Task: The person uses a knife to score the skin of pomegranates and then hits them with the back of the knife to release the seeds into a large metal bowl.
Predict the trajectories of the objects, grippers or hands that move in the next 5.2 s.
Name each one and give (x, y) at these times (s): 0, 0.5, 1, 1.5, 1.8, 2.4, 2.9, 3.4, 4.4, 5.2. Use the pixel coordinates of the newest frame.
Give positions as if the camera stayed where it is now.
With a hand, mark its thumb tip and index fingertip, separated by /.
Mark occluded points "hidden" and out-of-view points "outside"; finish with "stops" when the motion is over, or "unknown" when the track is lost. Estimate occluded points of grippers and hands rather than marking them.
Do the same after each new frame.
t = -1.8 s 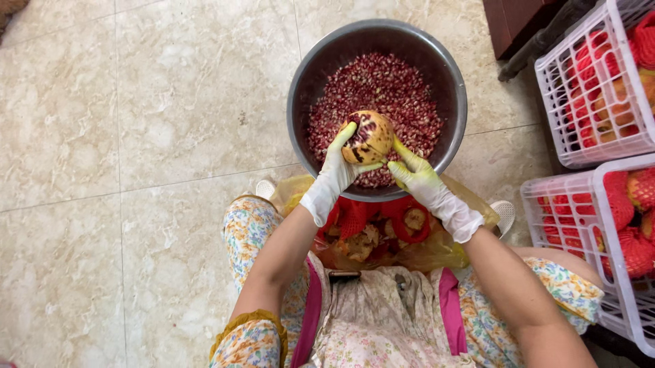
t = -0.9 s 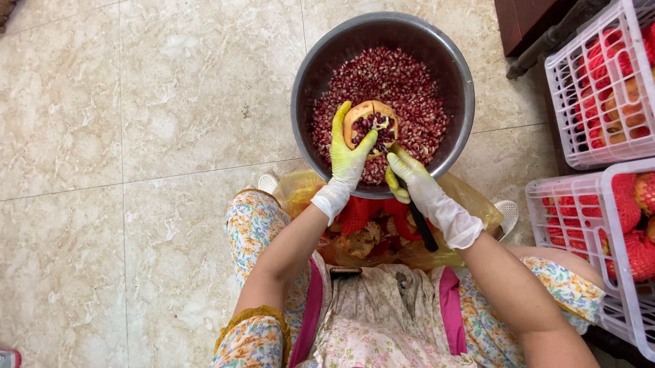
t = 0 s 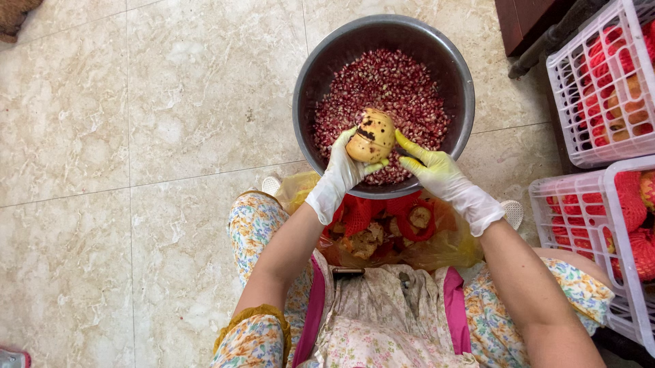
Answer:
yellow-orange pomegranate: (372, 136) (371, 127) (370, 134) (366, 132) (373, 129) (371, 136) (366, 130) (371, 129) (386, 131) (394, 121)
black-handled knife: (412, 197) (414, 198) (415, 198) (415, 198) (415, 198) hidden hidden (409, 201) (409, 170) (420, 163)
left hand: (353, 127)/(376, 131) (366, 132)/(348, 116) (361, 126)/(357, 113) (346, 119)/(363, 121) (358, 125)/(348, 117) (361, 127)/(365, 119) (352, 122)/(364, 121) (373, 133)/(351, 109) (395, 129)/(373, 115) (371, 112)/(372, 115)
right hand: (400, 165)/(399, 136) (393, 159)/(390, 138) (394, 165)/(400, 137) (404, 165)/(414, 136) (397, 161)/(386, 143) (393, 170)/(396, 135) (399, 164)/(404, 131) (383, 164)/(387, 139) (403, 109)/(398, 133) (411, 112)/(409, 129)

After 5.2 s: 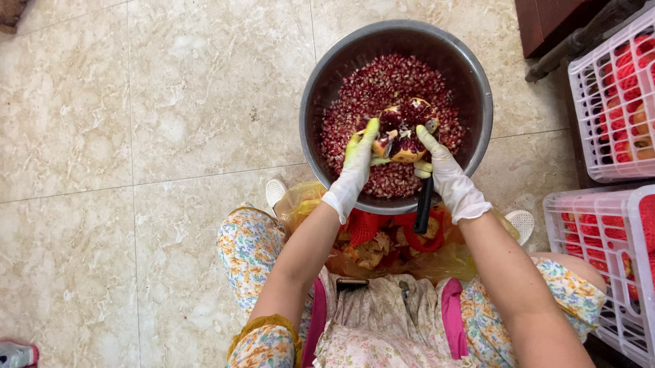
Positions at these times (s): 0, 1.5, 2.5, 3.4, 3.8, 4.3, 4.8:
yellow-orange pomegranate: (401, 133) (394, 138) (372, 120) (382, 115) stops
black-handled knife: (428, 180) (437, 173) (419, 151) (396, 159) (398, 156) (391, 167) (395, 169)
left hand: (378, 123)/(378, 124) (393, 110)/(391, 107) (358, 124)/(365, 123) (373, 122)/(387, 116) (368, 122)/(382, 115) (370, 125)/(388, 122) (373, 130)/(386, 124)
right hand: (420, 127)/(417, 143) (428, 116)/(420, 125) (420, 167)/(424, 138) (395, 184)/(391, 188) (403, 181)/(396, 188) (393, 188)/(392, 195) (396, 193)/(393, 193)

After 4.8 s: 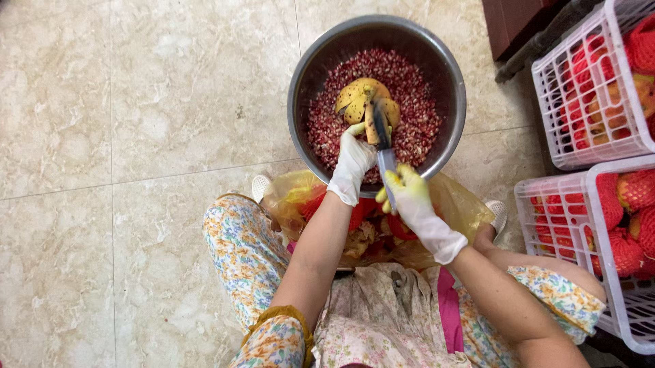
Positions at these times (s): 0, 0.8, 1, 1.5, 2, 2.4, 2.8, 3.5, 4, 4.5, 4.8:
yellow-orange pomegranate: (367, 106) (368, 101) (370, 104) (382, 109) (377, 108) (379, 102) (375, 104) (372, 106) (376, 103) stops
black-handled knife: (385, 149) (401, 132) (414, 113) (389, 141) (389, 134) (395, 129) (394, 143) (408, 129) (399, 143) (397, 151) (403, 144)
left hand: (362, 119)/(374, 114) (363, 117)/(369, 116) (374, 114)/(373, 110) (358, 110)/(371, 110) (360, 110)/(366, 109) (372, 123)/(378, 117) (366, 104)/(378, 102) (363, 108)/(377, 105) (365, 108)/(380, 110) (380, 122)/(385, 117) (383, 123)/(389, 118)
right hand: (386, 172)/(383, 173) (398, 156)/(390, 156) (418, 142)/(408, 145) (393, 157)/(388, 167) (393, 156)/(383, 165) (399, 151)/(391, 163) (394, 159)/(385, 169) (414, 159)/(403, 168) (407, 166)/(398, 176) (399, 169)/(389, 180) (408, 165)/(397, 173)

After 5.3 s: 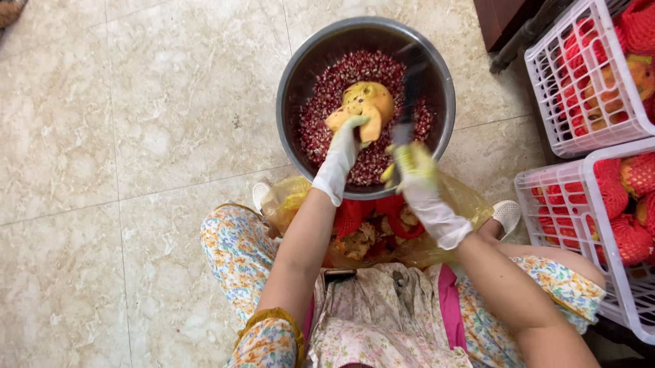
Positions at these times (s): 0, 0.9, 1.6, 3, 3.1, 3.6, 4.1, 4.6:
black-handled knife: (404, 123) (386, 130) (403, 128) (378, 143) (384, 129) (383, 140) (387, 135) (402, 116)
left hand: (361, 116)/(365, 112) (348, 106)/(356, 98) (368, 107)/(368, 107) (359, 112)/(370, 110) (356, 110)/(367, 108) (362, 112)/(371, 109) (362, 115)/(374, 112) (366, 130)/(373, 122)
right hand: (398, 154)/(389, 149) (386, 153)/(376, 161) (404, 148)/(397, 159) (382, 164)/(378, 175) (395, 161)/(389, 172) (387, 162)/(381, 172) (388, 163)/(381, 170) (406, 153)/(397, 156)

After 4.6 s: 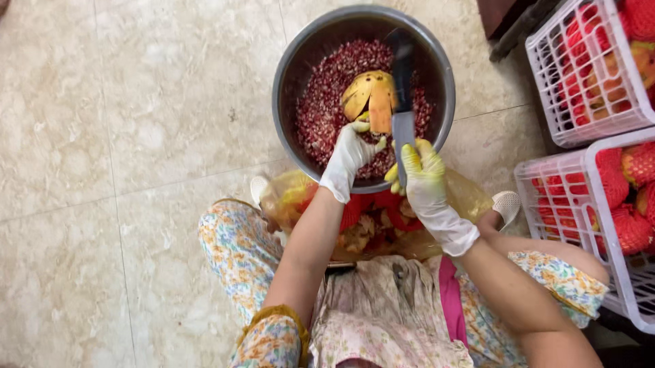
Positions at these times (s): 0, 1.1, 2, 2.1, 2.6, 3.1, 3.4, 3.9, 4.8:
black-handled knife: (403, 112) (397, 119) (392, 97) (423, 104) (415, 79) (384, 123) (387, 118) (379, 131) (378, 137)
left hand: (368, 126)/(375, 117) (366, 115)/(370, 111) (351, 111)/(360, 101) (353, 114)/(362, 104) (348, 115)/(359, 102) (343, 108)/(355, 95) (353, 110)/(360, 105) (355, 102)/(367, 98) (362, 105)/(369, 100)
right hand: (408, 150)/(399, 153) (406, 153)/(400, 162) (405, 141)/(395, 147) (408, 135)/(393, 139) (420, 133)/(406, 140) (392, 148)/(380, 159) (395, 144)/(383, 156) (384, 158)/(371, 169) (383, 162)/(373, 174)

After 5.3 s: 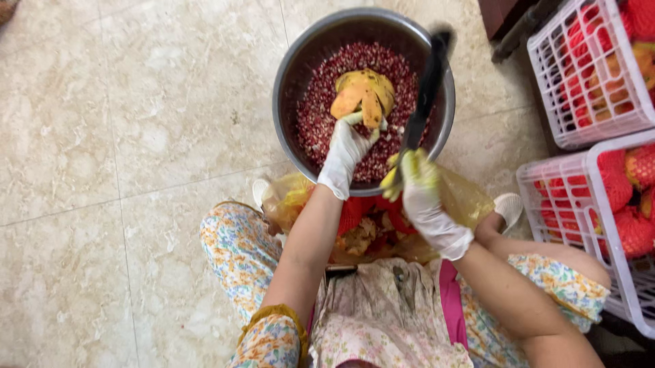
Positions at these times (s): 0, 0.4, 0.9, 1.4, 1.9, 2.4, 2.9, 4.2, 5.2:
black-handled knife: (418, 118) (381, 143) (406, 115) (399, 92) (391, 122) (383, 127) (417, 102) (381, 139) (398, 103)
left hand: (363, 115)/(371, 107) (365, 116)/(367, 110) (360, 107)/(365, 106) (344, 109)/(354, 103) (359, 113)/(363, 106) (359, 102)/(369, 105) (360, 108)/(371, 104) (366, 120)/(368, 112) (350, 105)/(360, 96)
right hand: (408, 155)/(393, 164) (385, 167)/(376, 180) (406, 146)/(389, 154) (408, 136)/(396, 144) (396, 147)/(387, 159) (392, 153)/(382, 162) (409, 148)/(397, 154) (386, 163)/(380, 176) (414, 139)/(399, 149)

